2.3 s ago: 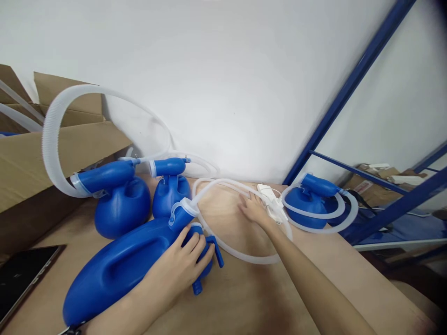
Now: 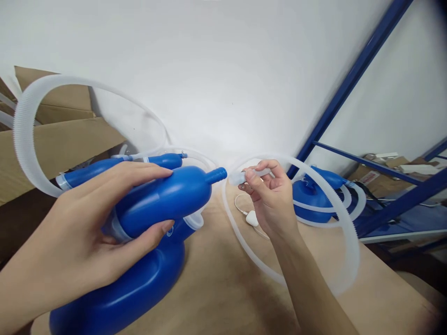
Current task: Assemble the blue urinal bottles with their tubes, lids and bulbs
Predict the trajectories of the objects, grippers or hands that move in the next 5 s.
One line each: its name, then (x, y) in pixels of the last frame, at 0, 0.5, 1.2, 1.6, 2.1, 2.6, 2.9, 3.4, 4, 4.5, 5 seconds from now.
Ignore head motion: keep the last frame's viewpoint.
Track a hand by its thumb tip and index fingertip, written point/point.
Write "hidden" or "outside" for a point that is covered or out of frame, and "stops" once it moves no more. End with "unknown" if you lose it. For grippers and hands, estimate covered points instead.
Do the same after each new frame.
blue bulb receiver with clear cap: (164, 200) (167, 199) (171, 209) (149, 201) (157, 208) (163, 227) (164, 239) (164, 236) (153, 227) (149, 218) (129, 205)
white corrugated tube: (349, 237) (352, 239) (343, 234) (355, 241) (332, 260) (197, 290) (194, 297) (189, 297) (186, 293) (186, 298) (322, 269)
left hand: (166, 216)/(172, 173) (177, 205)/(154, 156) (172, 224)/(177, 195) (164, 207)/(154, 176) (160, 201)/(153, 186) (174, 248)/(167, 207) (166, 267)/(167, 218) (174, 262)/(171, 216) (164, 245)/(157, 211) (162, 234)/(150, 206) (138, 213)/(128, 184)
right hand: (242, 170)/(256, 172) (236, 178)/(247, 175) (228, 187)/(236, 187) (240, 182)/(232, 171) (215, 201)/(218, 195) (241, 228)/(238, 229) (234, 257)/(230, 242) (212, 251)/(226, 236) (220, 226)/(212, 221) (212, 216)/(207, 193) (226, 195)/(196, 208)

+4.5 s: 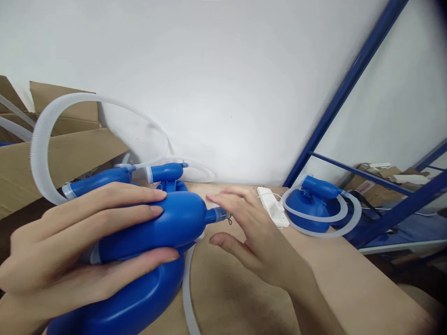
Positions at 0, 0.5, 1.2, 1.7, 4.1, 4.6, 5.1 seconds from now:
blue bulb receiver with clear cap: (155, 228) (136, 215) (145, 216) (150, 219) hidden hidden (139, 237)
white corrugated tube: (189, 307) (313, 278) (316, 280) (316, 279) hidden (337, 258) (354, 261)
blue urinal bottle: (133, 298) (133, 298) (133, 298) (133, 298) (133, 298) (122, 300) (148, 288)
left hand: (166, 244)/(156, 217) (143, 223)/(137, 196) (148, 225)/(145, 200) (156, 228)/(147, 212) unknown
right hand: (213, 226)/(208, 204) (226, 207)/(197, 219) (216, 212)/(222, 238) (211, 215)/(226, 246) (223, 206)/(225, 179) (248, 200)/(244, 189) (248, 217)/(253, 190)

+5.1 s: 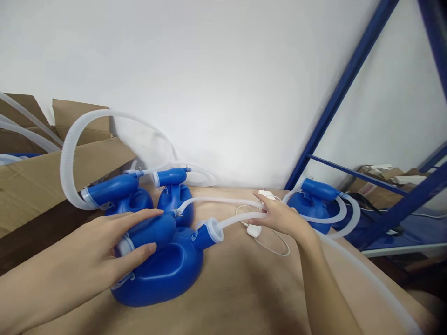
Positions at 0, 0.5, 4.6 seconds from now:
blue bulb receiver with clear cap: (148, 234) (155, 236) (214, 169)
white corrugated tube: (342, 253) (346, 247) (193, 150)
blue urinal bottle: (161, 268) (171, 264) (205, 189)
left hand: (151, 235)/(157, 214) (164, 240)/(163, 212) unknown
right hand: (248, 218)/(253, 192) (206, 239)/(208, 209) (203, 188)/(204, 199)

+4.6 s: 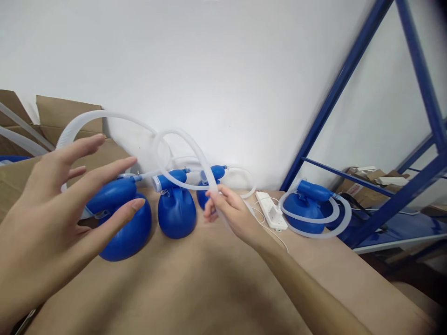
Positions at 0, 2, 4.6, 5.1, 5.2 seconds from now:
white corrugated tube: (199, 156) (233, 193) (211, 219) stops
blue bulb receiver with handle: (314, 192) (314, 192) (321, 191) (317, 216) (316, 224)
coiled white corrugated tube: (319, 228) (319, 228) (319, 230) (311, 263) (309, 272)
blue urinal bottle: (303, 213) (303, 213) (303, 213) (301, 255) (301, 265)
clear lid with strap: hidden hidden (308, 185) (296, 210) (293, 216)
right hand: (212, 196)/(210, 206) (225, 167)/(226, 166) (324, 200)/(334, 194) unknown

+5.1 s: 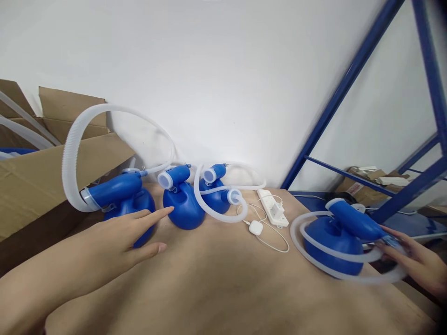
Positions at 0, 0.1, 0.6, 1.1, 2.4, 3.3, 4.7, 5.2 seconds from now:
blue bulb receiver with handle: (318, 215) (317, 222) (304, 276) (222, 232) (208, 218) (247, 219) (236, 231) (228, 225)
coiled white corrugated tube: (311, 257) (309, 266) (291, 333) outside (203, 313) (258, 295) (254, 293) (253, 298)
blue urinal bottle: (302, 242) (302, 251) (302, 320) (258, 294) stops
clear lid with strap: (298, 207) (295, 214) (271, 263) (190, 207) (179, 206) hidden (166, 265) (166, 265)
white plastic ring: hidden hidden hidden hidden hidden (220, 213) (200, 227) (167, 261)

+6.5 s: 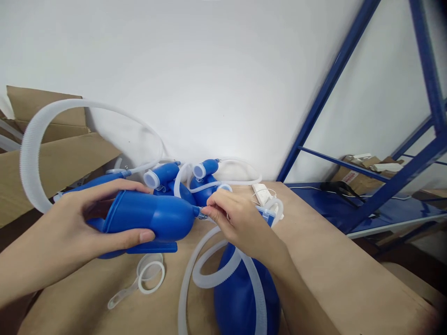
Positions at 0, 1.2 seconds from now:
blue bulb receiver with handle: (150, 218) (160, 215)
coiled white corrugated tube: (210, 280) (220, 276)
left hand: (150, 227)/(144, 193) (162, 221)/(143, 194)
right hand: (203, 205)/(214, 219) (217, 201)/(217, 215)

